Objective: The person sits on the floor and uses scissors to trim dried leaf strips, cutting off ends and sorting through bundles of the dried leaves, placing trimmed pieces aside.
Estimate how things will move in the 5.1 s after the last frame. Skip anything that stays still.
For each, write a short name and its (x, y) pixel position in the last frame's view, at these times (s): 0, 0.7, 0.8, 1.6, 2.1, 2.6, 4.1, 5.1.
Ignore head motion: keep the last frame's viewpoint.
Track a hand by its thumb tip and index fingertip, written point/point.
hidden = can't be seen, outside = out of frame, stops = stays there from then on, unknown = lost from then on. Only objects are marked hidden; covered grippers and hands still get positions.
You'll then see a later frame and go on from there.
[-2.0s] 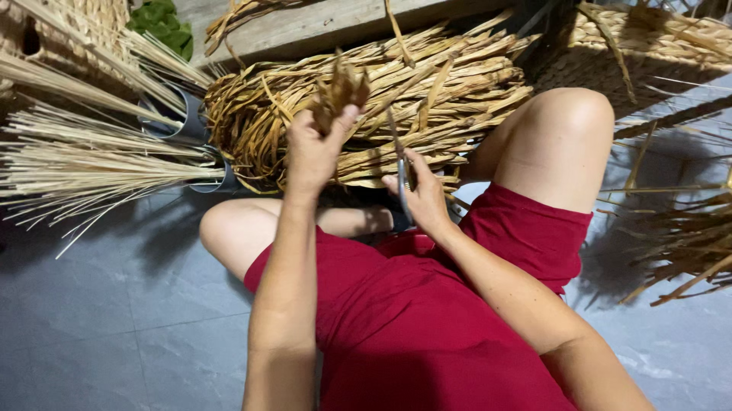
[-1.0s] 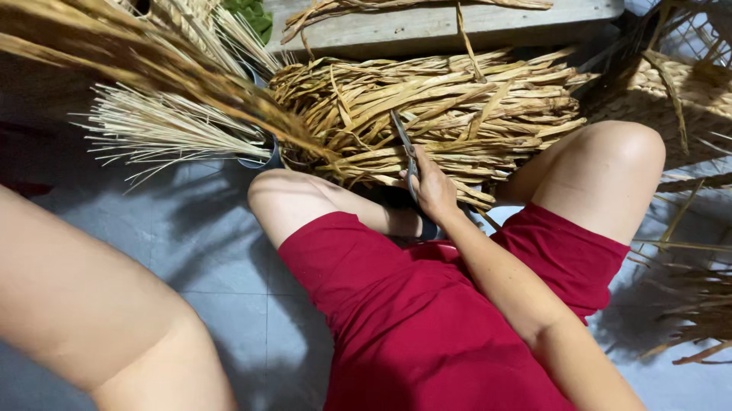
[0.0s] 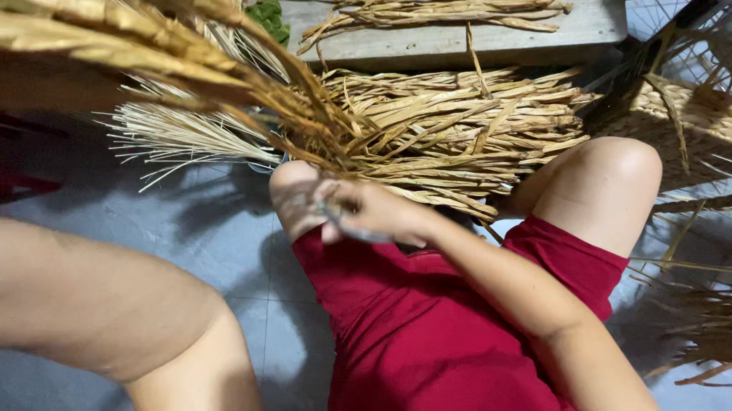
metal scissors: (335, 215) (417, 238) (400, 249) (380, 200) (396, 200) (399, 204) (448, 272) (440, 264)
long bundle of dried leaf strips: (160, 63) (145, 82) (144, 81) (267, 261) (334, 243) (369, 223) (340, 239) (336, 252)
left hand: (27, 157)/(52, 154) (30, 223)/(51, 219) (29, 233)/(51, 229) (58, 344)/(75, 332) (223, 289)/(242, 291) (381, 249)/(361, 188) (317, 241)/(344, 231) (316, 263)/(338, 256)
right hand: (328, 219)/(322, 208) (417, 263)/(398, 234) (400, 280)/(378, 243) (377, 230)/(372, 212) (394, 219)/(388, 215) (391, 218)/(391, 224) (439, 303)/(436, 258) (428, 293)/(428, 252)

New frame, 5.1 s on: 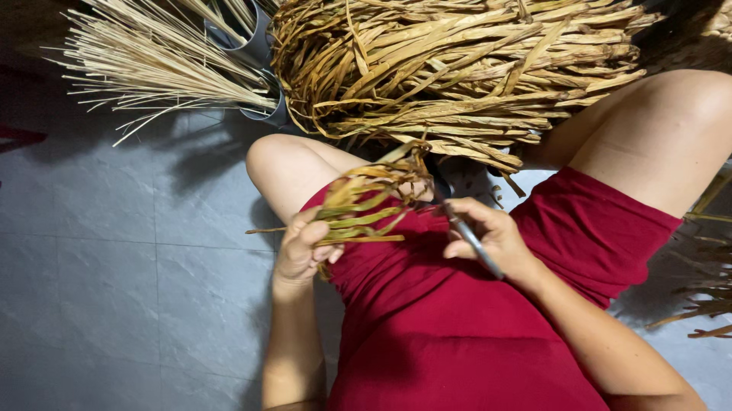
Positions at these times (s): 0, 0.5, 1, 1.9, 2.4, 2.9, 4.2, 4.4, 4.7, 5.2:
metal scissors: (457, 223) (435, 228) (428, 217) (430, 220) (429, 223) (416, 208) (413, 227) (404, 222) (399, 215) (432, 222)
long bundle of dried leaf strips: (343, 211) (296, 213) (294, 217) (299, 220) (293, 225) (293, 234) (269, 242) (273, 241) (277, 236) (245, 212)
left hand: (322, 224)/(345, 215) (257, 233)/(285, 221) (257, 239)/(289, 220) (258, 240)/(294, 212) (253, 243)/(291, 212) (260, 255)/(284, 240) (220, 262)/(253, 221) (228, 263)/(262, 231) (233, 257)/(271, 221) (199, 239)/(227, 224)
right hand: (443, 254)/(444, 209) (433, 260)/(418, 227) (416, 246)/(415, 202) (416, 255)/(418, 205) (418, 254)/(409, 209) (417, 220)/(389, 211) (416, 250)/(396, 243) (404, 243)/(385, 236) (398, 235)/(386, 232) (432, 246)/(410, 236)

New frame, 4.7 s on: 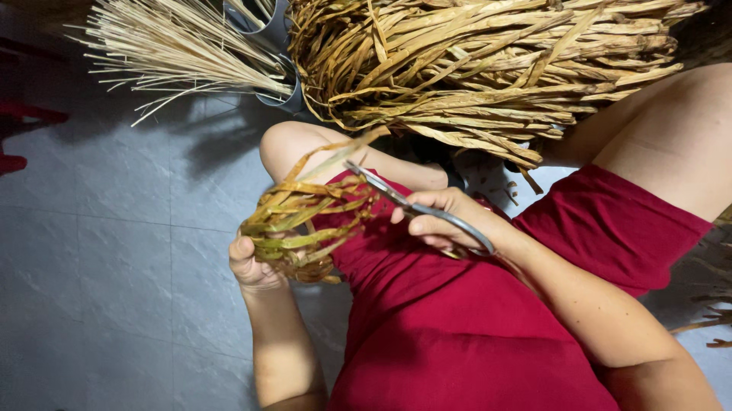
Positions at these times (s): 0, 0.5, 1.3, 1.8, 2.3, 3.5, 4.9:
metal scissors: (412, 207) (446, 215) (424, 198) (403, 209) (412, 192) (500, 37) (619, 87)
long bundle of dried leaf strips: (288, 223) (258, 198) (284, 203) (273, 190) (301, 190) (449, 51) (486, 101)
left hand: (245, 241)/(283, 208) (212, 222)/(240, 209) (238, 224)/(273, 210) (225, 212)/(260, 193) (261, 207)/(300, 193) (432, 121)/(426, 6) (412, 70)/(429, 59)
right hand: (410, 227)/(398, 224) (444, 240)/(422, 229) (422, 204)/(409, 217) (410, 212)/(388, 225) (408, 194)/(396, 209) (454, 113)/(472, 44) (533, 121)/(571, 64)

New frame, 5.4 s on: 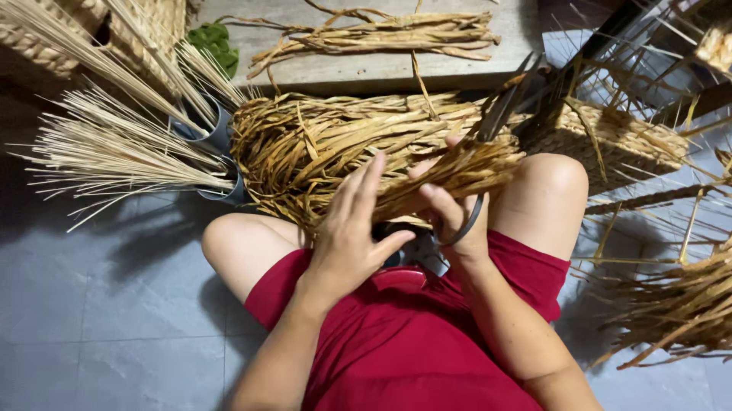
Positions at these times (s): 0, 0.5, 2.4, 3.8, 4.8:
metal scissors: (483, 154) (545, 156) (553, 113) (580, 107) (608, 121)
long bundle of dried leaf strips: (417, 185) (389, 175) outside (294, 52) (294, 52)
left hand: (402, 235)/(376, 178) (392, 210)/(386, 163) outside unknown
right hand: (429, 191)/(450, 143) (517, 171)/(541, 132) (548, 124)/(530, 114) (593, 119)/(557, 119) (631, 134)/(595, 123)

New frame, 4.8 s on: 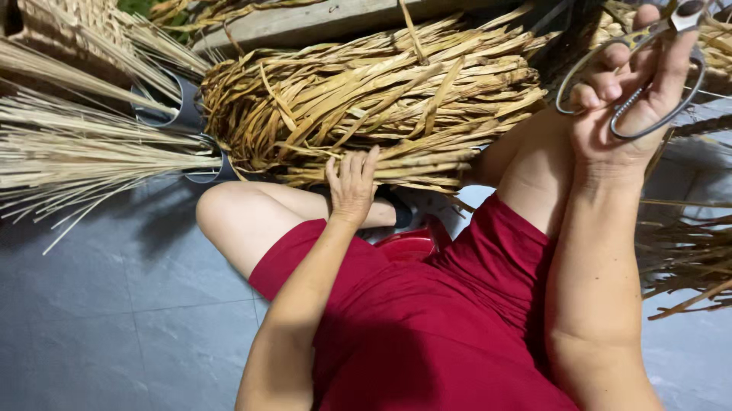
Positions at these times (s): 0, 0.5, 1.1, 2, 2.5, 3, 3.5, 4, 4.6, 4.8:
metal scissors: (663, 34) (665, 38) (673, 50) (692, 53) (667, 46) (674, 57) (678, 55) (532, 168) (474, 156) (476, 160)
thick bunch of dried leaf strips: (377, 163) (356, 111) (397, 91) (398, 81) (398, 81) hidden hidden hidden hidden hidden
small bunch of dried leaf strips: hidden hidden hidden hidden hidden hidden hidden (431, 90) (457, 145) (460, 148)
left hand: (373, 178)/(376, 145) (311, 151)/(314, 113) (379, 132)/(367, 69) (322, 176)/(317, 171) (259, 217)/(256, 240) (412, 140)/(409, 120) (420, 115)/(417, 103) (424, 97)/(433, 90) (449, 136)/(454, 152) (455, 141)/(460, 159)
right hand: (694, 51)/(644, 39) (690, 56)/(645, 46) (704, 65)/(659, 54) (717, 72)/(668, 61) (688, 62)/(646, 54) (697, 73)/(656, 60) (693, 62)/(655, 50) (498, 173)/(523, 137) (445, 179)/(475, 144) (447, 181)/(477, 148)

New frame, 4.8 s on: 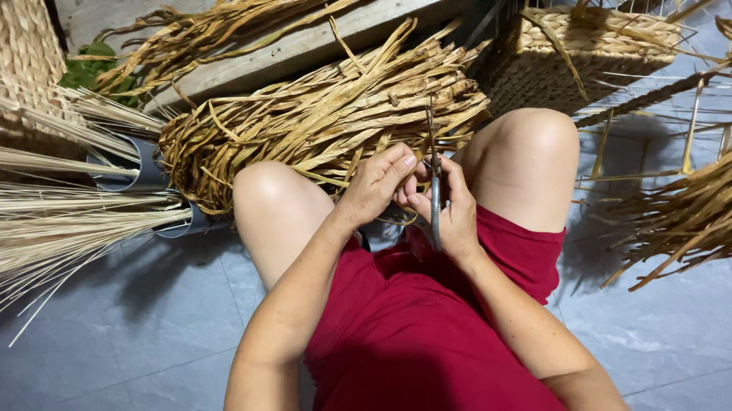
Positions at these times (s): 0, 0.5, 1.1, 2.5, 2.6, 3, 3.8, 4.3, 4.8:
metal scissors: (435, 171) (441, 177) (446, 168) (440, 163) (446, 160) (442, 162) (451, 151) (451, 152) (447, 162)
small bunch of dried leaf strips: (416, 163) (422, 156) (379, 68) (404, 122) (408, 118) (368, 60) (386, 88) (411, 132) (400, 107)
left hand: (410, 157)/(419, 173) (417, 155)/(425, 171) (392, 72)/(388, 62) (420, 131)/(418, 133) (418, 122)/(418, 124) (380, 72)/(374, 70) (405, 98)/(404, 86) (425, 144)/(424, 127) (412, 116)/(407, 111)
right hand: (411, 196)/(433, 159) (418, 196)/(429, 170) (424, 182)/(428, 166) (416, 176)/(424, 157) (422, 175)/(428, 159) (421, 172)/(426, 155) (428, 167)/(444, 139) (430, 167)/(444, 141) (430, 171)/(437, 154)

